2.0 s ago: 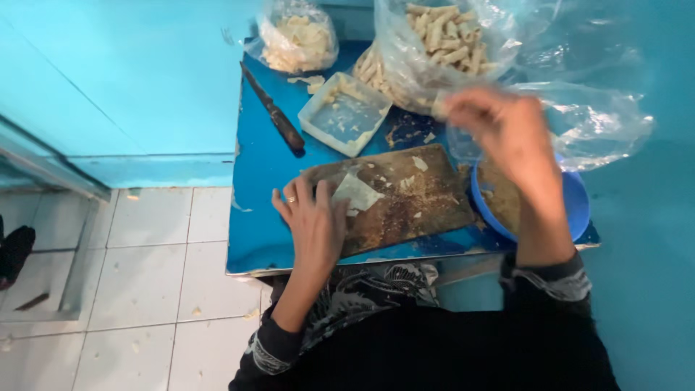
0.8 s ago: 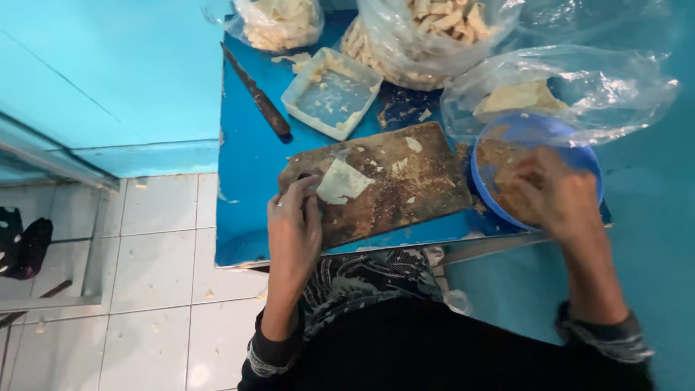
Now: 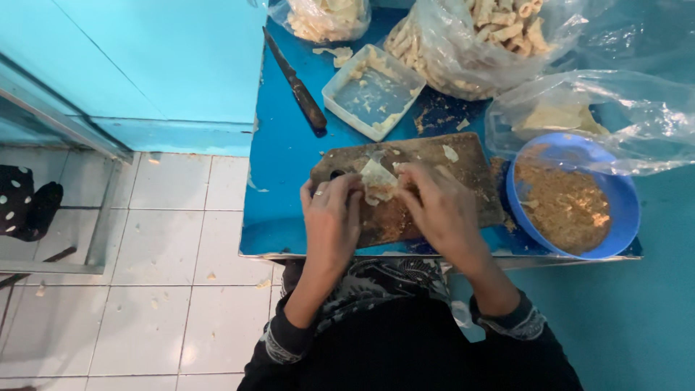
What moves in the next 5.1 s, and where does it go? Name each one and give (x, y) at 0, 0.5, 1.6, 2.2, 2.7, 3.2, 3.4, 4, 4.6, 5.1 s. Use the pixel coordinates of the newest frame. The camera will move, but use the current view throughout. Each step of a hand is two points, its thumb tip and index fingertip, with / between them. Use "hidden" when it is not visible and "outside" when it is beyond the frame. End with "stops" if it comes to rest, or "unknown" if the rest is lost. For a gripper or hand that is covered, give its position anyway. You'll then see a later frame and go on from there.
thin pastry wrapper: (377, 179) (377, 176) (380, 168) (380, 169) (380, 177) (381, 184) (381, 190) (374, 185) (373, 182) (482, 74)
left hand: (356, 192)/(358, 180) (364, 191)/(364, 183) (376, 189)/(372, 184) (364, 190)/(368, 184) (365, 197)/(370, 185) (369, 194)/(369, 183) (367, 197)/(366, 184) (334, 193)/(341, 167) (356, 230)/(351, 218) (366, 219)/(359, 205)
right hand: (401, 190)/(401, 166) (398, 184)/(400, 157) (392, 193)/(389, 173) (391, 184)/(392, 175) (391, 193)/(387, 184) (389, 193)/(389, 182) (387, 198)/(387, 188) (371, 178)/(376, 175) (373, 190)/(375, 185) (492, 86)/(496, 81)

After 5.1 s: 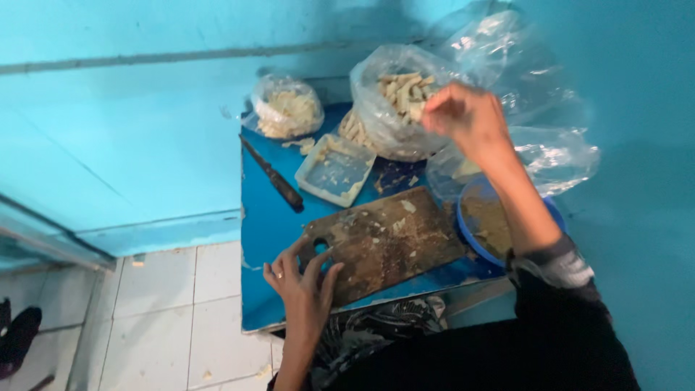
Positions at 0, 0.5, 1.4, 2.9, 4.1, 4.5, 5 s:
stack of pastry wrappers: (469, 168) (469, 168) (468, 162) (465, 184) (297, 209) (289, 207) (292, 206)
dark kitchen knife: (273, 175) (273, 175) (273, 175) (273, 175) (288, 173) (272, 167) (272, 167)
left hand: (338, 267)/(327, 254) (328, 257)/(319, 240) (342, 234)/(337, 229) (358, 242)/(354, 236) (267, 200)/(275, 189) (287, 213)/(284, 211) (283, 212)/(278, 210)
right hand: (424, 113)/(426, 107) (491, 124)/(469, 117) (460, 149)/(456, 145) (466, 165)/(462, 162) (285, 206)/(267, 186) (275, 212)/(266, 203) (270, 185)/(280, 181)

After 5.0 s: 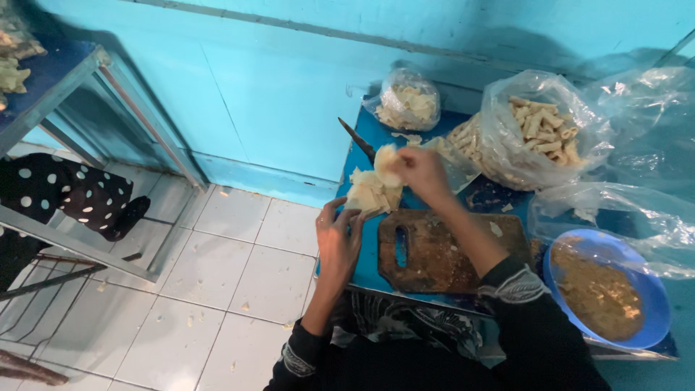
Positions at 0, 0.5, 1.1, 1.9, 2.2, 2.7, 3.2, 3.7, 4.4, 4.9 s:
stack of pastry wrappers: (372, 192) (371, 190) (364, 188) (341, 178) stops
thin pastry wrapper: hidden hidden (376, 175) (438, 232) (450, 246) (450, 227) (440, 215) (327, 196) (383, 199) (390, 197)
left hand: (372, 193)/(365, 189) (373, 187)/(368, 180) (371, 187)/(366, 179) (390, 236)/(390, 219) (400, 296)/(393, 264) (444, 262)/(434, 224) (430, 212)/(426, 204) (320, 198)/(321, 194) (373, 227)/(373, 221) (373, 238)/(350, 155)
right hand: (365, 150)/(379, 150) (365, 154)/(391, 155) (344, 162)/(356, 166) (444, 226)/(440, 216) (463, 248)/(460, 238) (460, 235)/(456, 224) (445, 240)/(448, 205) (458, 214)/(444, 196) (403, 218)/(416, 166) (401, 222)/(397, 179)

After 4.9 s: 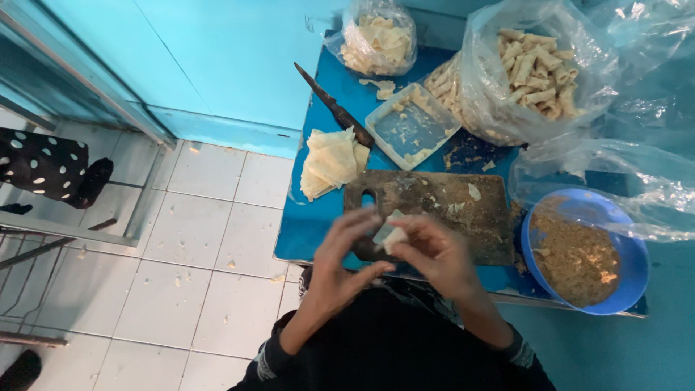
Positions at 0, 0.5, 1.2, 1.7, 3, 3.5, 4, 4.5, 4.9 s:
thin pastry wrapper: (391, 235) (395, 235) (395, 235) hidden (374, 200) (361, 224) (327, 228) (304, 232) (304, 232)
torn pastry wrapper piece: hidden (389, 100) (351, 84) stops
thin pastry wrapper: hidden hidden (346, 136) (426, 231) (446, 228) (453, 218) (434, 233) (390, 227) (274, 219)
crumpled pastry wrapper: hidden hidden hidden hidden hidden hidden (447, 214) (410, 209) (355, 154)
left hand: (385, 268)/(371, 228) (318, 220)/(312, 206) (366, 259)/(350, 224) (381, 272)/(365, 238) (369, 193)/(367, 181) (356, 212)/(353, 175) (324, 219)/(321, 203) (376, 236)/(375, 227) (274, 233)/(276, 226)
right hand: (398, 249)/(394, 221) (400, 95)/(398, 88) (335, 126)/(337, 117) (452, 234)/(449, 225) (459, 220)/(450, 213) (464, 211)/(462, 204) (460, 223)/(453, 217) (416, 213)/(409, 209) (361, 151)/(370, 139)

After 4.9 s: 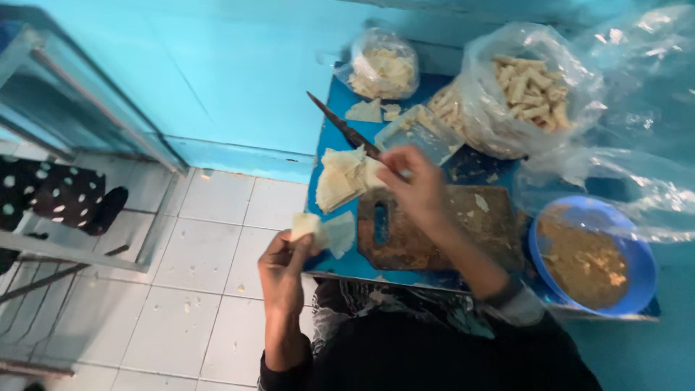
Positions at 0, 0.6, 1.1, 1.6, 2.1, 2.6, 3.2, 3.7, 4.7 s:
thin pastry wrapper: (307, 228) (386, 239) (418, 229) (419, 235) (415, 237) (415, 241) (416, 245) (418, 241) (411, 226)
crumpled pastry wrapper: (375, 173) (361, 180) stops
left hand: (308, 240)/(309, 235) (385, 252)/(381, 241) (388, 246)/(390, 234) (401, 269)/(403, 248) (408, 274)/(401, 250) (414, 280)/(401, 254) (412, 282)/(398, 259) (415, 281)/(400, 260) (386, 244)/(377, 241)
right hand: (380, 170)/(387, 160) (394, 258)/(390, 239) (423, 250)/(419, 237) (442, 212)/(436, 201) (414, 192)/(421, 185) (415, 201)/(427, 183) (453, 257)/(434, 235) (555, 276)/(556, 257) (411, 247)/(403, 225)

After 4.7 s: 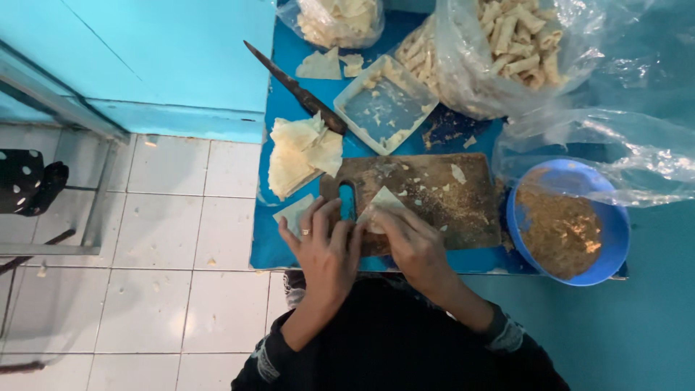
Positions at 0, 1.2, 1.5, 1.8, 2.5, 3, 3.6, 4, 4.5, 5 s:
left hand: (358, 227)/(349, 225) (372, 220)/(372, 208) (373, 219)/(371, 212) (373, 219)/(369, 211) (373, 222)/(371, 212) (372, 220)/(368, 213) (364, 234)/(367, 215) (375, 226)/(368, 218) (375, 229)/(375, 217) (378, 224)/(368, 211)
right hand: (383, 230)/(375, 210) (406, 220)/(411, 194) (406, 219)/(412, 195) (401, 219)/(408, 193) (402, 224)/(406, 196) (405, 213)/(405, 197) (393, 229)/(394, 216) (393, 224)/(396, 211) (393, 225)/(396, 216) (390, 220)/(393, 210)

